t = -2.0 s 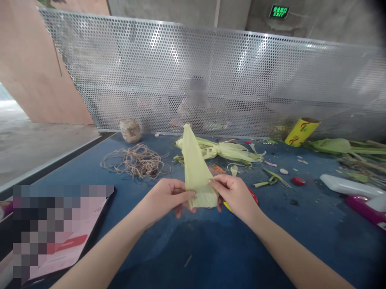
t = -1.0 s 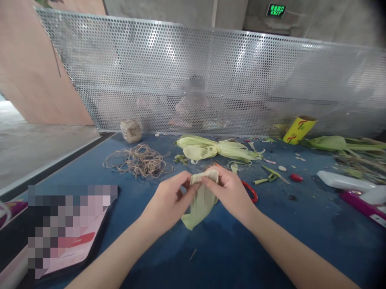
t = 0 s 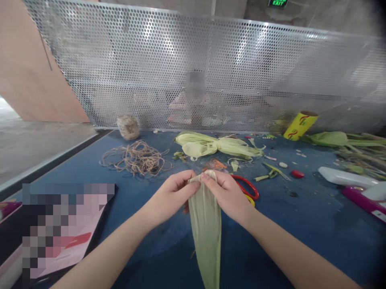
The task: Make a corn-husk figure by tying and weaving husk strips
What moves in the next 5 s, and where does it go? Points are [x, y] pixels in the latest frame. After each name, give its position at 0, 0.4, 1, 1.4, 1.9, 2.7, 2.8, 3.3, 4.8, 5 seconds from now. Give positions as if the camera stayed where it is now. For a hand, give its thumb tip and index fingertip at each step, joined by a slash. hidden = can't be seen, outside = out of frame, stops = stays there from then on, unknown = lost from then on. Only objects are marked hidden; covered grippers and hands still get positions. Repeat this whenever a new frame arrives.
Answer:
pale green corn husk: [206, 223] [211, 226] [209, 221] [209, 220] [205, 213] [202, 202] [202, 200] [201, 198] [188, 199] [197, 187]
narrow corn husk strip: hidden hidden hidden hidden hidden hidden hidden hidden [232, 161] [218, 177]
left hand: [204, 183]/[196, 194] [206, 182]/[197, 196] [201, 188]/[192, 191] [196, 187]/[193, 193] [195, 191]/[198, 185] [203, 184]/[203, 172] [203, 184]/[200, 170] [204, 179]/[200, 178] [210, 219]/[193, 218] [207, 185]/[201, 185]
right hand: [200, 176]/[205, 191] [201, 176]/[208, 190] [201, 174]/[201, 185] [199, 178]/[201, 187] [204, 177]/[203, 179] [209, 171]/[207, 177] [209, 168]/[206, 173] [204, 171]/[206, 180] [230, 149]/[225, 156] [216, 160]/[213, 163]

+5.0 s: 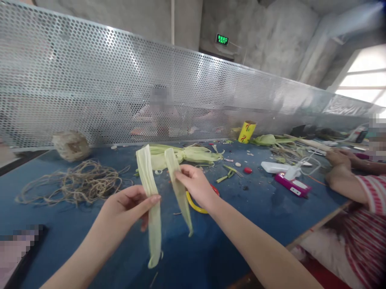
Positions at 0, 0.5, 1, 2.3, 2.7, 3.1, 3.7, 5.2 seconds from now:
pale green corn husk: [152, 205] [163, 207] [160, 225] [157, 226] [143, 237] [151, 237] [173, 243] [148, 205]
left hand: [162, 200]/[157, 201] [167, 203]/[154, 216] [150, 191]/[152, 200] [147, 198]/[143, 207] [157, 197]/[151, 203] [157, 192]/[150, 205] [162, 199]/[157, 195] [129, 176]/[125, 181]
right hand: [175, 172]/[173, 175] [165, 181]/[165, 191] [155, 197]/[156, 210] [172, 184]/[172, 195] [162, 188]/[157, 204] [162, 189]/[169, 203] [163, 186]/[168, 205] [159, 213]/[164, 216]

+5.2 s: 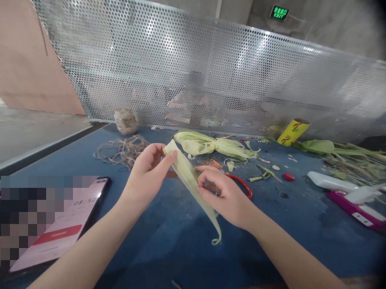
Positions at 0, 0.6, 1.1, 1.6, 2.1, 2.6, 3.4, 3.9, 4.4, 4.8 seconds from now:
pale green corn husk: [192, 181] [195, 179] [196, 182] [197, 181] [189, 200] [170, 195] [143, 188] [203, 220] [203, 224] [202, 223]
left hand: [180, 151]/[174, 155] [176, 148]/[183, 149] [184, 160]/[181, 155] [179, 151]/[182, 156] [185, 172]/[190, 172] [188, 180]/[196, 185] [181, 176]/[189, 179] [203, 173]/[197, 176] [201, 176]/[195, 184] [197, 175]/[196, 183]
right hand: [199, 191]/[204, 194] [198, 186]/[204, 189] [204, 190]/[208, 193] [204, 189]/[210, 192] [201, 179]/[200, 163] [204, 176]/[190, 166] [199, 164]/[192, 163] [197, 163]/[203, 176] [200, 172]/[208, 182] [198, 169]/[204, 182]

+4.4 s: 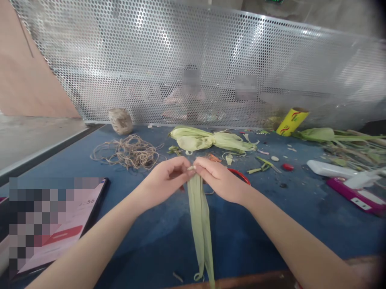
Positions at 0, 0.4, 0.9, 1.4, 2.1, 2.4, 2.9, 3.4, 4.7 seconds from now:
pale green corn husk: [200, 218] [199, 218] [195, 213] [190, 205] [195, 199] [195, 200] [199, 193] [196, 186] [198, 192]
left hand: [196, 172]/[191, 180] [192, 171]/[192, 179] [195, 172]/[188, 182] [193, 170]/[192, 174] [193, 172]/[187, 183] [192, 172]/[189, 178] [201, 172]/[197, 175] [194, 169]/[194, 171] [194, 178]/[191, 183]
right hand: [196, 168]/[204, 178] [193, 165]/[200, 177] [193, 168]/[200, 176] [197, 158]/[201, 171] [194, 165]/[196, 173] [197, 160]/[199, 172] [201, 158]/[203, 168] [199, 159]/[202, 172] [195, 169]/[202, 183]

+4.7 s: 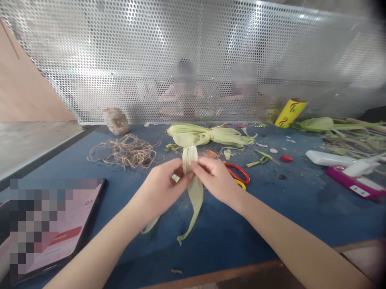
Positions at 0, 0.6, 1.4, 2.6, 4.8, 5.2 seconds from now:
pale green corn husk: [195, 189] [192, 189] [188, 175] [169, 259] [215, 194] [215, 194]
corn husk strip with curled tip: [152, 223] [152, 223] [152, 223] [152, 223] [190, 174] [191, 185]
left hand: [190, 174]/[188, 180] [196, 175]/[191, 179] [194, 173]/[188, 179] [186, 197]/[184, 199] unknown
right hand: [191, 165]/[198, 179] [193, 160]/[206, 174] [198, 153]/[199, 164] [218, 138]/[224, 149] [192, 163]/[196, 171] [193, 161]/[196, 168]

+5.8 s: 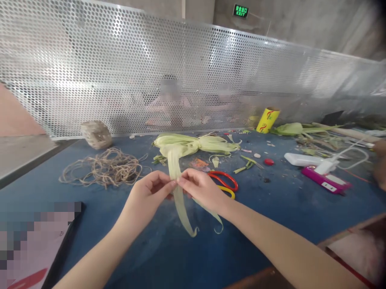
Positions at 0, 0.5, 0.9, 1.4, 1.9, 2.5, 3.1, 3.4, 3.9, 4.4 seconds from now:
corn husk strip with curled tip: [178, 193] [178, 203] [183, 188] [183, 178] [114, 160] [173, 200] [172, 204] [173, 205] [190, 208] [190, 205]
thin corn husk strip: hidden hidden hidden hidden [214, 152] [192, 194] [182, 208] [181, 211] [196, 209] [198, 203]
left hand: [179, 182]/[174, 186] [175, 182]/[171, 189] [182, 186]/[177, 182] [177, 183]/[176, 185] [159, 178]/[153, 184] [181, 190]/[175, 192] [184, 199]/[180, 195] [181, 204]/[177, 197] [161, 183]/[156, 184] unknown
right hand: [178, 178]/[182, 187] [180, 175]/[181, 190] [186, 168]/[186, 183] [184, 167]/[187, 175] [212, 146]/[215, 150] [183, 187]/[187, 188] [176, 188]/[186, 194] [174, 188]/[183, 192] [185, 190]/[192, 190] [189, 180]/[191, 183]

